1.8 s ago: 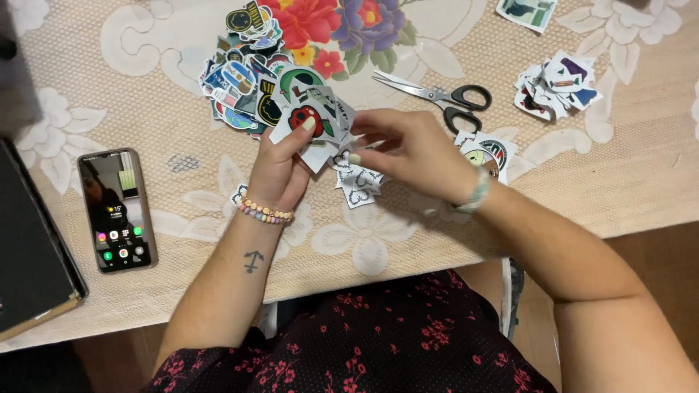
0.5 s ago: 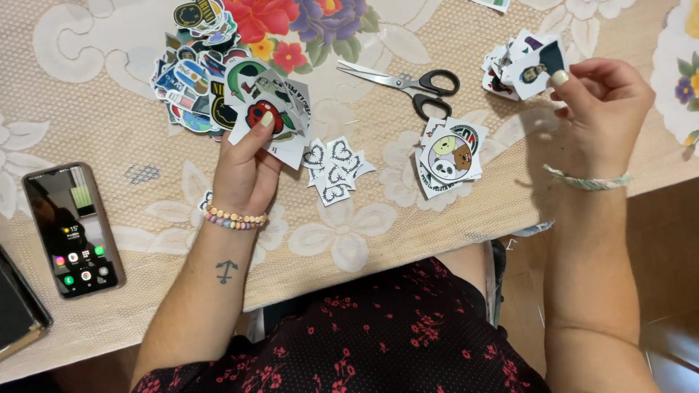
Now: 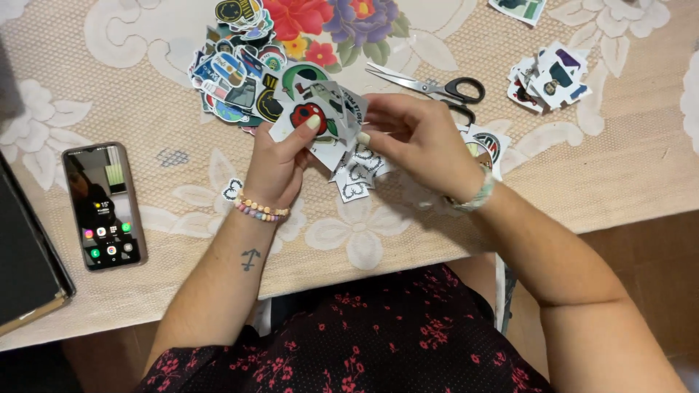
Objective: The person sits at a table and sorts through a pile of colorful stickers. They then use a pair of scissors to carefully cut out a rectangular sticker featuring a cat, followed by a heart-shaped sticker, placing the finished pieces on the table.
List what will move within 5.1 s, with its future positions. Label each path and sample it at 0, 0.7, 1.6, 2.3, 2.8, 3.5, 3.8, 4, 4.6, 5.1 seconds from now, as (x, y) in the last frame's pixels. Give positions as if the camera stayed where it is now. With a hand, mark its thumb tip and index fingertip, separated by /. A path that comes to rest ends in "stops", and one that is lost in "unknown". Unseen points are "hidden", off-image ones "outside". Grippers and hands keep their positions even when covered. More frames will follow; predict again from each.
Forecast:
red skull apple sticker: (308, 119) (325, 112) (415, 73) (483, 164) (557, 81) stops
pale green and brown cartoon sticker: hidden hidden (322, 108) (319, 106) (325, 108) (367, 103) (550, 82) (561, 96) (481, 152) (481, 154)
green alien sticker: (304, 81) (315, 85) (306, 89) (305, 86) (309, 91) (320, 108) (318, 108) stops
Nirvana smiley sticker: (269, 103) (277, 107) (273, 105) (273, 101) (273, 105) (287, 111) (282, 108) stops
left hand: (316, 120)/(310, 101) (328, 126)/(322, 111) (321, 121)/(316, 120) (320, 115)/(308, 92) (322, 121)/(318, 110) (325, 124)/(327, 117) (320, 120)/(321, 107) (318, 118)/(319, 111) (318, 118)/(319, 121) (318, 119)/(318, 108)
right hand: (363, 139)/(358, 100) (333, 125)/(339, 75) (428, 72)/(418, 69) (502, 148)/(505, 135) (564, 54)/(591, 49) (380, 97)/(376, 82) (562, 69)/(580, 62) (574, 84)/(592, 78) (493, 146)/(505, 127) (492, 150)/(503, 131)

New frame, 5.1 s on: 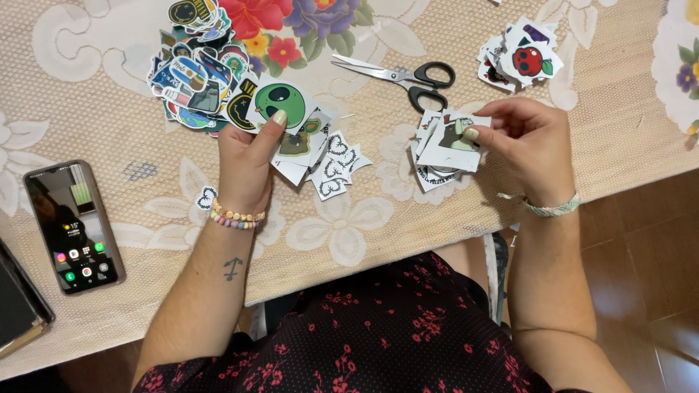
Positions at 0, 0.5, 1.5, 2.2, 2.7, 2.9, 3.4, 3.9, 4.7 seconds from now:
fanned stack of assorted stickers: (287, 126) (287, 125) (289, 127) (286, 124) (298, 130) (304, 134) (304, 141) (312, 133) (307, 135)
pale green and brown cartoon sticker: (457, 139) (524, 50) stops
green alien sticker: (280, 106) (279, 106) (438, 130) (449, 133) hidden hidden hidden hidden hidden
Baby Yoda sticker: (297, 142) (297, 140) (297, 133) (296, 113) (449, 131) (443, 132) (436, 140) (429, 147) hidden
Nirvana smiley sticker: (242, 107) (242, 106) (250, 107) (242, 107) (259, 112) (268, 117) (272, 118) (302, 76) (438, 141)
yellow skull sticker: hidden hidden hidden (301, 148) (310, 141) (315, 147) (310, 152) (311, 144) (307, 146)
left hand: (285, 117)/(285, 107) (284, 117)/(287, 123) (290, 121)/(289, 111) (288, 126)/(288, 110) (297, 131)/(291, 103) (307, 136)/(299, 114) (307, 137)/(298, 126) (304, 131)/(288, 129) (300, 131)/(294, 130)
right hand: (466, 134)/(476, 114) (547, 49)/(573, 31) (453, 118)/(448, 101) (312, 113)/(311, 89) (466, 137)/(465, 112) (428, 108)/(454, 81) (277, 111)/(274, 92) (320, 67)/(324, 54) (456, 130)/(484, 125)

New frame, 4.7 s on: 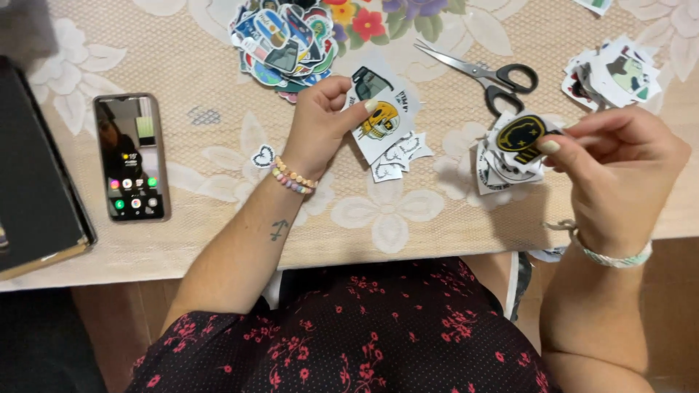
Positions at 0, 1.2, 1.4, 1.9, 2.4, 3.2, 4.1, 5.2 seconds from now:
fanned stack of assorted stickers: (380, 109) (378, 103) (382, 103) (385, 113) (380, 111) (382, 111) (369, 95) hidden
Nirvana smiley sticker: (524, 138) (549, 141) hidden hidden hidden hidden hidden hidden
yellow skull sticker: (380, 119) (422, 106) (513, 124) (539, 139) (539, 139) (539, 139) hidden hidden
dark green jug sticker: (371, 84) (370, 85) (368, 84) (387, 95) (637, 51) (633, 62) stops
round portrait sticker with lettering: hidden (381, 118) (385, 111) (385, 123) (380, 111) (503, 101) (538, 138) (538, 138)
black heart outline sticker: hidden hidden hidden hidden hidden (381, 106) (429, 145) hidden
left hand: (374, 103)/(368, 101) (376, 101)/(339, 117) (375, 100)/(353, 113) (389, 114)/(381, 99) (377, 105)/(378, 90) (385, 114)/(383, 102) (366, 95)/(368, 89) (398, 182)/(415, 111)
right hand: (539, 132)/(572, 132) (435, 107)/(440, 87) (525, 132)/(544, 99) (404, 111)/(417, 86) (650, 54)/(683, 34) (526, 95)/(541, 73) (444, 152)/(445, 165) (405, 173)/(401, 136)

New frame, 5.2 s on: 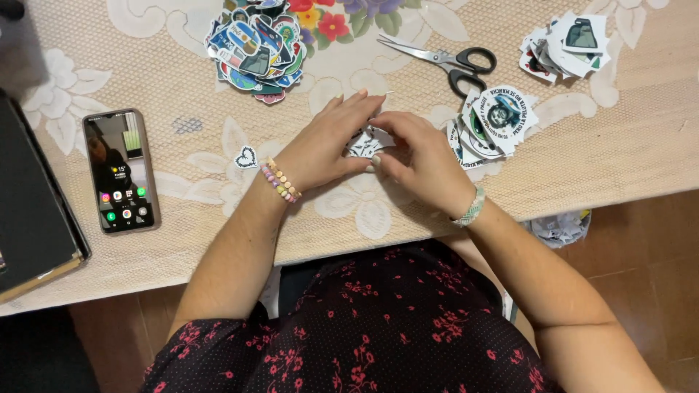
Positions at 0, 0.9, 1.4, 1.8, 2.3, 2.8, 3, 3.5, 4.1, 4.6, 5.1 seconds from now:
black-handled scissors: (446, 60) (437, 50) (604, 95) (544, 118) (525, 131) (541, 129) (533, 125) (501, 101) (379, 121) (340, 105) (340, 101)
dark green jug sticker: (581, 36) (581, 36) (581, 36) (581, 36) (581, 36) (581, 36) (581, 36) (581, 36) (580, 35) (565, 48) (559, 9)
round portrait sticker with lettering: (503, 114) (503, 114) (503, 114) (503, 112) (490, 124) outside outside outside stops
pile of heart stickers: (366, 143) (367, 125) stops
pile of round-design stickers: (489, 126) (489, 126) (489, 126) (491, 125) (483, 135) outside outside outside stops
pile of white-edged cartoon stickers: (564, 48) (564, 48) (564, 48) (564, 48) (564, 48) (564, 48) (564, 48) (564, 48) (560, 48) (554, 55) (538, 25)
left hand: (375, 170)/(383, 100) (351, 98)/(356, 90) (402, 138)/(405, 117) (469, 133)/(444, 128) (480, 137)/(478, 108) outside outside (505, 101)/(511, 91) (374, 92)/(386, 106) (324, 75)/(335, 85) (328, 74)/(340, 86)
right hand: (379, 158)/(371, 123) (433, 56)/(446, 48) (577, 84)/(562, 72) (504, 123)/(521, 92) (492, 142)/(516, 115) (522, 125)/(534, 112) (518, 124)/(530, 114) (494, 106)/(499, 86) (581, 46)/(584, 19) (550, 69)/(581, 50) (541, 27)/outside

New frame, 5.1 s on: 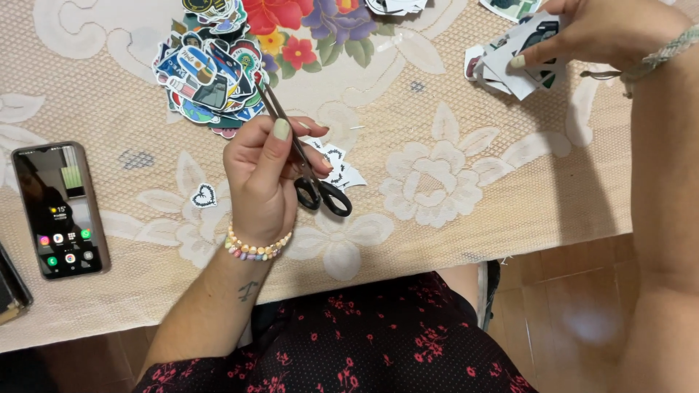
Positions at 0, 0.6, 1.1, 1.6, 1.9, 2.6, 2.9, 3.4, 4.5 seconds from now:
black-handled scissors: (299, 156) (307, 162) (304, 161) (320, 153) (372, 175) (404, 169) (378, 178) (349, 161) (393, 114)
dark green jug sticker: (537, 44) (516, 45) (510, 48) (504, 50) stops
pile of white-edged cartoon stickers: (516, 59) (501, 62) stops
rectangular green picture sticker: (507, 8) (507, 8) (507, 8) (507, 8) outside (440, 37) (375, 131) (336, 99) (324, 102)
left hand: (285, 128)/(299, 138) (295, 129)/(313, 140) (274, 112)/(284, 120) (304, 107)/(307, 106) (357, 136)/(351, 144) (385, 159)/(385, 131) (364, 144)/(364, 139) (315, 117)/(331, 128) (317, 116)/(325, 121)
right hand: (518, 61)/(543, 20) (494, 66)/(526, 52) (418, 94)/(422, 83) (335, 208)/(317, 165) outside (443, 52)/(473, 42) (384, 144)/(391, 128) (392, 180)/(357, 151) (361, 148)/(381, 120)

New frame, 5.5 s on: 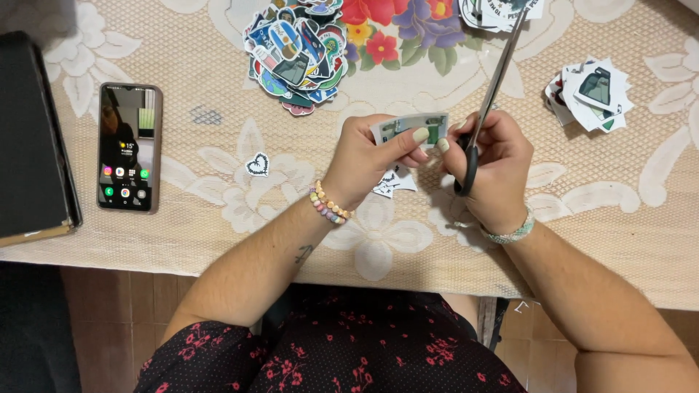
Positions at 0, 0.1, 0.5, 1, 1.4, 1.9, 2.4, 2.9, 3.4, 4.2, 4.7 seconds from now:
black-handled scissors: (483, 120) (482, 119) (464, 143) (437, 197) (435, 194) (437, 191) (437, 190) (438, 190) (437, 189) (435, 185) (472, 159)
rectangular green picture sticker: (411, 132) (410, 133) (395, 125) (358, 112) (366, 116) (373, 116) (375, 116) (376, 113) (375, 113) (369, 113) (379, 122)
left hand: (426, 132)/(425, 141) (425, 131)/(424, 139) (418, 124)/(414, 131) (400, 138)/(394, 146) (401, 142)/(397, 147) (409, 140)/(403, 148) (405, 143)/(402, 148) (410, 141)/(404, 146) (407, 141)/(402, 145) (410, 136)/(402, 144) (413, 143)/(407, 138)
right hand: (439, 138)/(460, 130) (440, 138)/(461, 130) (421, 171)/(445, 154) (401, 222)/(425, 220) (403, 217)/(425, 218) (404, 215)/(424, 216) (405, 213)/(426, 215) (406, 211)/(426, 215) (409, 210)/(427, 215) (404, 202)/(423, 212) (425, 179)/(441, 192)

